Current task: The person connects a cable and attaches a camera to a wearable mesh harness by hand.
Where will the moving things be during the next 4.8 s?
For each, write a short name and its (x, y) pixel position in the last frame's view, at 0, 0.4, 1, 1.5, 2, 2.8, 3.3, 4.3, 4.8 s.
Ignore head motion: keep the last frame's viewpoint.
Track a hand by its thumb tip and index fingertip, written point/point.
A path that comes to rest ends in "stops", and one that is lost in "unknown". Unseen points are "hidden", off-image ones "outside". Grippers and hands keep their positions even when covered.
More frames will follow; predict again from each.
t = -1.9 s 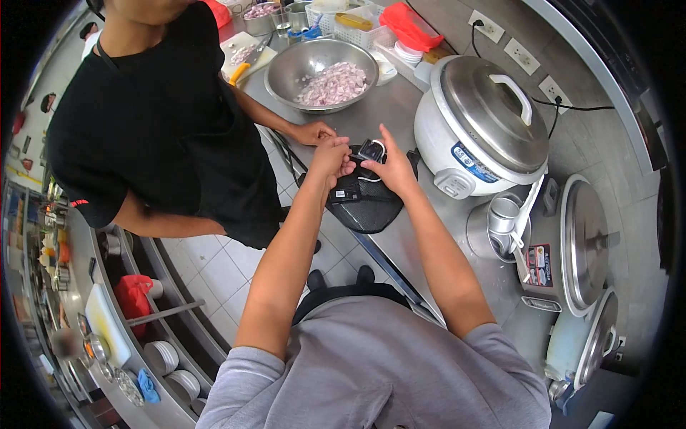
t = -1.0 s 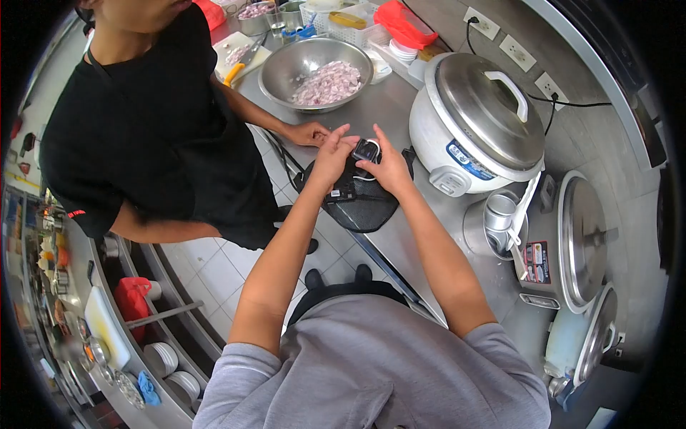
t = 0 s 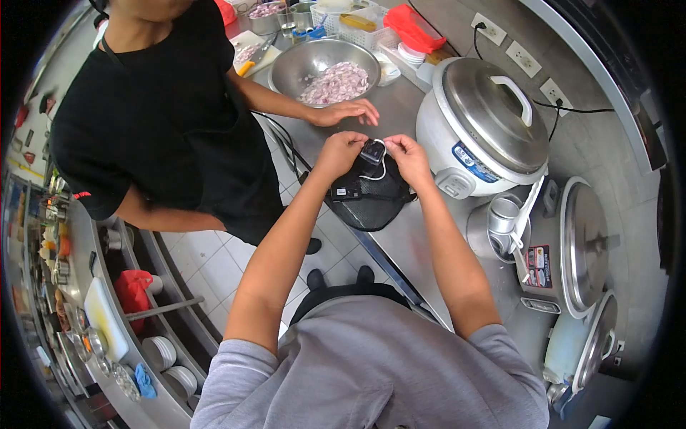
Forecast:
left hand: (364, 143)/(366, 140) (369, 144)/(367, 138) (375, 145)/(371, 138) (383, 142)/(371, 139) (376, 140)/(371, 143) (374, 142)/(373, 142) (370, 148)/(369, 144) (371, 161)/(369, 140) (371, 159)/(367, 142)
right hand: (386, 144)/(384, 140) (381, 141)/(382, 140) (380, 142)/(380, 140) (386, 142)/(383, 142) (383, 142)/(381, 141) (374, 141)/(377, 142) (373, 143)/(375, 143) (371, 144)/(375, 142) (376, 140)/(377, 141)

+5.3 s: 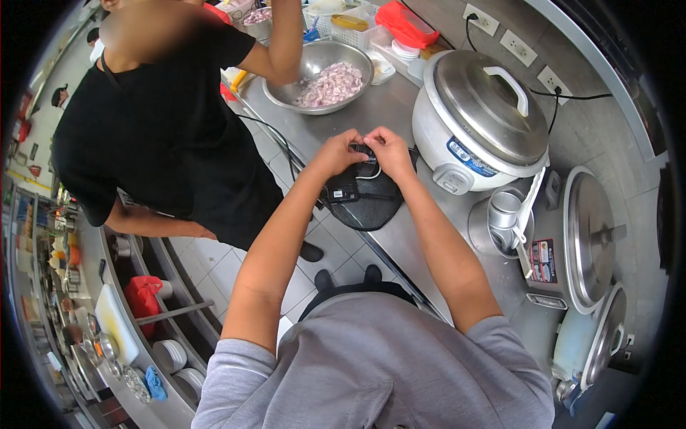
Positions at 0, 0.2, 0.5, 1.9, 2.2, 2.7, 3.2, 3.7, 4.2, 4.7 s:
small black camera: (364, 152) (365, 151) (367, 145) (377, 144) (381, 140) stops
black mesh harness: (364, 201) (364, 201) (364, 201) (368, 183) (368, 174) (356, 170) stops
left hand: (366, 159)/(359, 145) (365, 159)/(360, 143) (365, 155)/(363, 136) (337, 176)/(322, 166) (335, 172)/(324, 153) (310, 225)/(309, 212) (274, 287)/(270, 280) (295, 256)/(295, 250) (305, 193)/(308, 188) (215, 253)/(216, 254)
right hand: (366, 139)/(369, 140) (367, 139)/(369, 139) (363, 147)/(369, 132) (386, 143)/(386, 127) (388, 132)/(390, 127) (384, 129)/(390, 129) (342, 141)/(344, 131) (293, 233)/(308, 237) (384, 163)/(384, 169) (398, 135)/(402, 124)

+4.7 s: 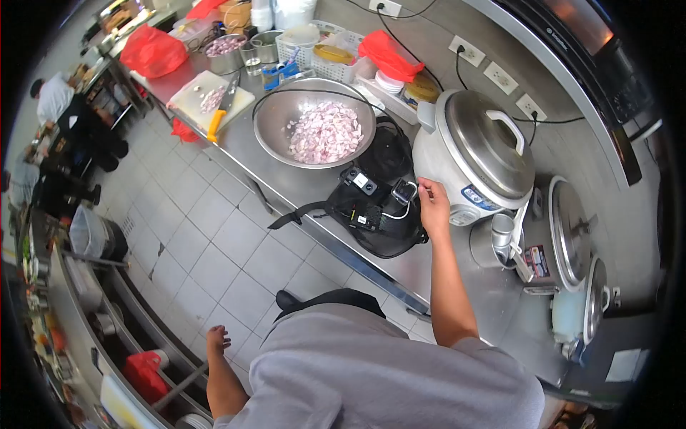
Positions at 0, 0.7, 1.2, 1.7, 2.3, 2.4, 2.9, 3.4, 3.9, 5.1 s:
small black camera: (403, 192) (403, 192) (404, 196) (399, 192) (400, 199) (403, 199) (411, 203) (416, 204) (405, 191) (408, 190)
short white cable: (404, 213) (404, 213) hidden hidden (409, 192) (410, 193) (423, 206) (423, 205) (416, 189) (408, 208)
left hand: (222, 324)/(222, 324) (341, 235)/(349, 227) (393, 205)/(404, 183) (389, 184)/(395, 184) (392, 188)/(401, 189) (389, 189)/(400, 189) (396, 210)/(414, 191) (397, 201)/(407, 193) (397, 200)/(413, 177) (403, 190)/(412, 178)
right hand: (421, 188)/(422, 177) (410, 231)/(423, 215) (400, 216)/(426, 196) (380, 209)/(422, 195) (388, 204)/(415, 191) (390, 207)/(416, 193) (402, 216)/(424, 204) (400, 215)/(423, 204) (407, 205)/(413, 201) (422, 194)/(426, 191)

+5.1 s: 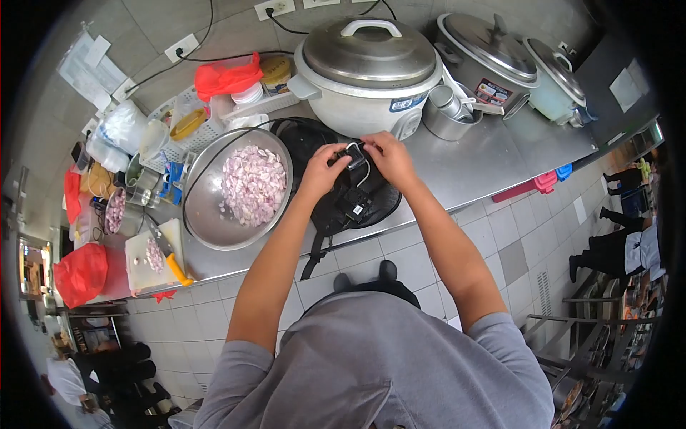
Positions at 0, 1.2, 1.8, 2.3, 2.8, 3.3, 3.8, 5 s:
short white cable: (367, 167) (363, 175) (362, 172) (364, 173) (364, 172) (364, 171) (362, 160) (360, 148)
left hand: (350, 162)/(345, 145) (364, 162)/(353, 143) (363, 164)/(352, 144) (365, 165)/(351, 145) (365, 165)/(352, 145) (365, 165)/(352, 143) (362, 167)/(349, 137) (356, 171)/(341, 146)
right hand: (366, 148)/(366, 142) (357, 145)/(358, 142) (355, 139)/(356, 136) (346, 122)/(347, 117) (355, 143)/(357, 141) (357, 140)/(356, 136) (371, 142)/(370, 129) (367, 164)/(361, 131)

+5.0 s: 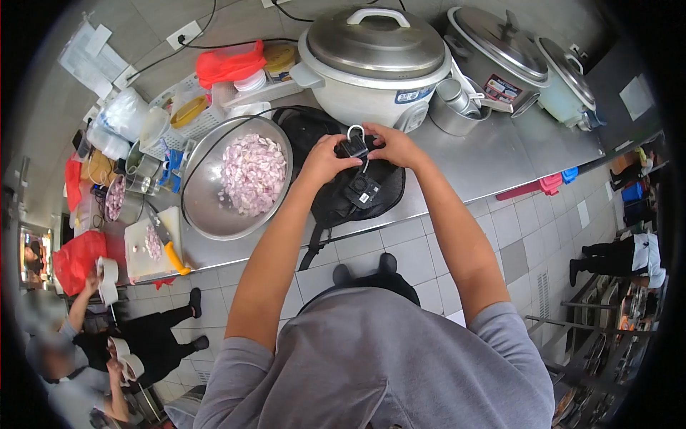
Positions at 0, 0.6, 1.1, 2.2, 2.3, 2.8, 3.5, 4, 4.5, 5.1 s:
left hand: (358, 163)/(344, 137) (358, 162)/(344, 141) (357, 162)/(342, 141) (359, 162)/(343, 140) (359, 165)/(342, 139) (331, 188)/(324, 187) (354, 347)/(350, 353) (346, 368)/(345, 366) (306, 404)/(306, 401) (281, 370)/(281, 367)
right hand: (369, 156)/(365, 122) (370, 162)/(354, 136) (368, 158)/(370, 141) (367, 155)/(370, 148) (369, 155)/(372, 150) (393, 209)/(406, 219) (436, 266)/(438, 266) (381, 291)/(388, 291) (362, 332)/(366, 328) (346, 314)/(349, 313)

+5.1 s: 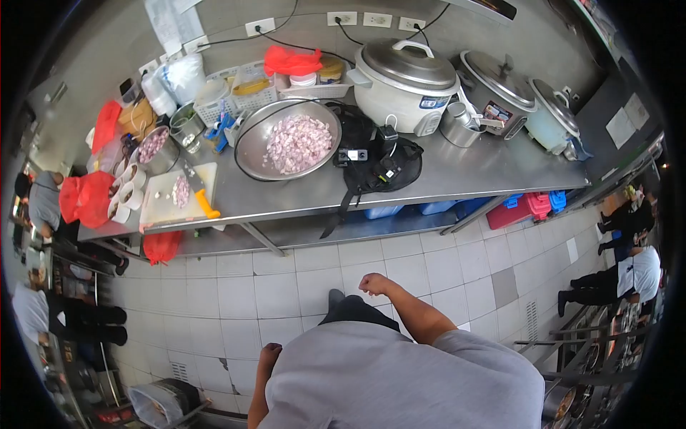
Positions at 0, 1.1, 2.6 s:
left hand: (280, 347)/(279, 345) (270, 289)/(270, 289) (284, 308)/(283, 309)
right hand: (358, 288)/(360, 288) (373, 282)/(376, 285) (372, 266)/(374, 269)

